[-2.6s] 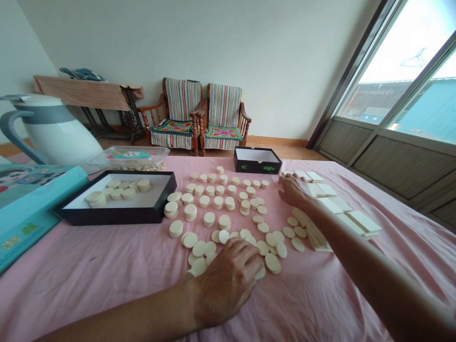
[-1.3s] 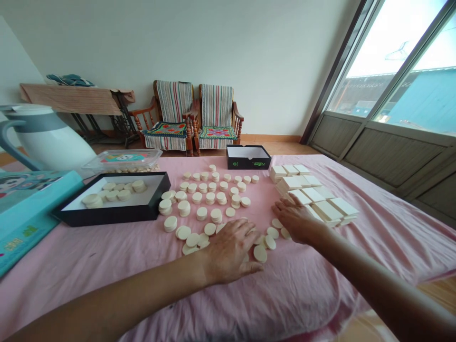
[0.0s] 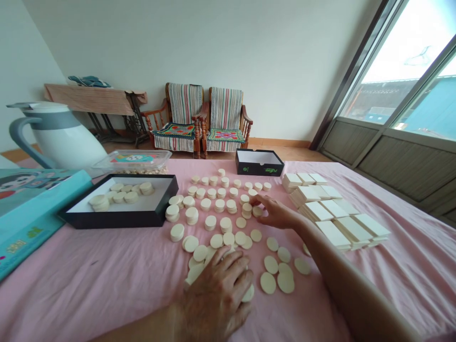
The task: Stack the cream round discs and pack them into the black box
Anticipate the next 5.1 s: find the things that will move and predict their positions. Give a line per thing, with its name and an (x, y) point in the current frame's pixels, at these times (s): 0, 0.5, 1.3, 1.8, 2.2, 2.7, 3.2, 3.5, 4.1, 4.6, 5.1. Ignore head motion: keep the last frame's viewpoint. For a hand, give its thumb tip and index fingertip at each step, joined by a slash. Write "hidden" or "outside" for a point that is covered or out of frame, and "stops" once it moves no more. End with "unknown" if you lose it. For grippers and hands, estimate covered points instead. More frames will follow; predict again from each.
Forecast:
cream round disc: (256, 210) (258, 210) (247, 210) (247, 210) (247, 210) (247, 211) (247, 213) (248, 214) (248, 211) (248, 211) hidden
cream round disc: (241, 222) (241, 222) (241, 222) (241, 222) (241, 222) (241, 222) (241, 222) (246, 219) (257, 211) (258, 210) (248, 231)
left hand: (256, 304)/(259, 279) (256, 304)/(259, 278) (257, 304)/(257, 280) (258, 305)/(256, 281) (257, 303)/(256, 281) (257, 303)/(256, 279) (253, 306)/(254, 284) (238, 293)/(241, 278) (229, 207)/(232, 202) (234, 210)/(233, 210) (229, 217)/(233, 211)
right hand: (262, 218)/(251, 206) (258, 215)/(251, 203) (251, 215)/(246, 208) (251, 217)/(245, 207) (250, 217)/(245, 208) (250, 218)/(244, 210) (246, 232)/(240, 227) (254, 222)/(244, 216) (262, 216)/(254, 210) (265, 214)/(257, 208) (259, 238)/(245, 230)

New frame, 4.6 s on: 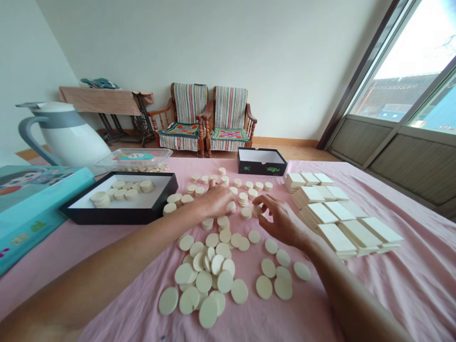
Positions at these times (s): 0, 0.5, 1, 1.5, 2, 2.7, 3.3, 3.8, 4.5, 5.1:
cream round disc: (256, 210) (244, 232) (235, 241) (244, 224) (271, 211) (267, 212) (267, 212) hidden hidden hidden
cream round disc: (254, 237) (254, 237) (254, 237) (254, 237) (254, 237) (252, 237) (275, 203) (268, 210) (267, 210) hidden
cream round disc: (244, 244) (244, 244) (244, 244) (244, 244) (244, 244) (244, 244) (244, 244) (244, 244) (243, 244) (271, 206)
left hand: (232, 210)/(231, 210) (224, 217)/(228, 211) (203, 245)/(210, 244) (204, 252)/(210, 252) (202, 250)/(208, 250) stops
right hand: (263, 215)/(254, 209) (256, 239)/(241, 231) (244, 246)/(233, 235) (250, 229)/(243, 222) (273, 216)/(266, 207) (262, 244)/(251, 239) (272, 202)/(274, 203) (267, 203)/(276, 210) (243, 253)/(244, 244) (279, 212)/(269, 201)

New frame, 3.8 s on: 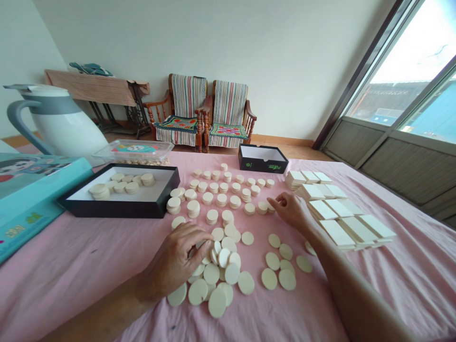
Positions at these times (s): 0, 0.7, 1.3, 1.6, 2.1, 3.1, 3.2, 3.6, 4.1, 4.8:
cream round disc: (247, 237) (248, 238) (274, 202) (272, 205) (273, 205) hidden hidden hidden hidden hidden
cream round disc: (274, 240) (274, 240) (274, 240) (274, 240) (274, 240) (273, 205) (272, 204) (273, 204) (268, 190) (267, 191)
right hand: (271, 199)/(279, 206) (248, 246)/(249, 238) (282, 208)/(272, 197) (281, 212)/(270, 198) (284, 241)/(277, 232) (277, 209)/(272, 202) (277, 211)/(271, 200) (277, 214)/(266, 197) (269, 197)/(267, 187) (273, 203)/(271, 202)

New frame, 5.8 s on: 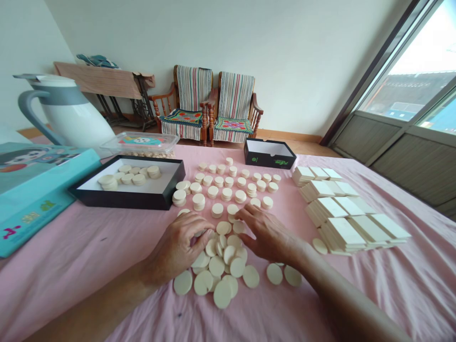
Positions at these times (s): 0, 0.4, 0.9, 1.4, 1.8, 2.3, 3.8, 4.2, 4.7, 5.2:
cream round disc: (239, 226) (260, 222) (260, 222) (260, 223) (260, 224) (260, 224) (260, 224) hidden hidden hidden
cream round disc: (239, 231) (239, 231) (241, 232) (243, 232) (264, 207) (264, 210) (259, 222) (259, 222) hidden hidden
cream round disc: hidden hidden hidden hidden hidden hidden (240, 263) (266, 242) (264, 228) (259, 221)
left hand: (210, 230)/(214, 233) (211, 232)/(215, 234) (211, 232)/(215, 234) (225, 219)/(232, 209) (234, 218)/(240, 210) (234, 218)/(234, 220) (206, 226)/(211, 223) (205, 226)/(210, 225) (202, 221)/(205, 219) (204, 224)/(208, 221)
right hand: (244, 233)/(238, 224) (265, 228)/(255, 220) (251, 238)/(238, 237) (252, 239)/(239, 234) (270, 215)/(263, 207) (268, 216)/(263, 210) (247, 273)/(238, 268) (269, 239)/(264, 241) (272, 235)/(262, 228) (267, 225)/(257, 214)

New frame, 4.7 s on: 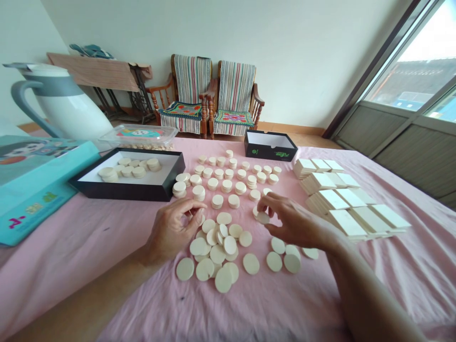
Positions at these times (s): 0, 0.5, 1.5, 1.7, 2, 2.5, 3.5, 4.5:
left hand: (202, 211)/(205, 209) (204, 214)/(207, 211) (251, 275)/(255, 269) (265, 268)/(263, 270) (281, 253)/(278, 250) (189, 206)/(204, 207) (190, 206)/(200, 211) (190, 207)/(200, 212)
right hand: (272, 224)/(261, 218) (266, 216)/(256, 205) (296, 270)/(280, 247) (295, 254)/(285, 250) (292, 220)/(286, 219) (243, 213)/(232, 207) (262, 207)/(262, 206) (259, 217)/(252, 216)

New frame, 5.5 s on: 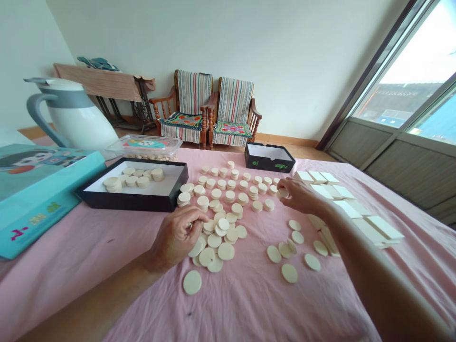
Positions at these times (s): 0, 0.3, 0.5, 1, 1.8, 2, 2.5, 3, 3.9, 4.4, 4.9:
cream round disc: (282, 192) (280, 201) stops
cream round disc: hidden hidden hidden hidden (253, 224) (258, 221) (265, 225) (260, 226) stops
right hand: (284, 198)/(280, 193) (280, 205)/(275, 200) (281, 206)/(275, 200) (273, 213)/(269, 210) (256, 231)/(253, 226) (260, 228)/(255, 222) (272, 231)/(263, 224) (289, 236)/(281, 227) (275, 223)/(271, 227) (264, 232)/(256, 230) (287, 237)/(279, 231)

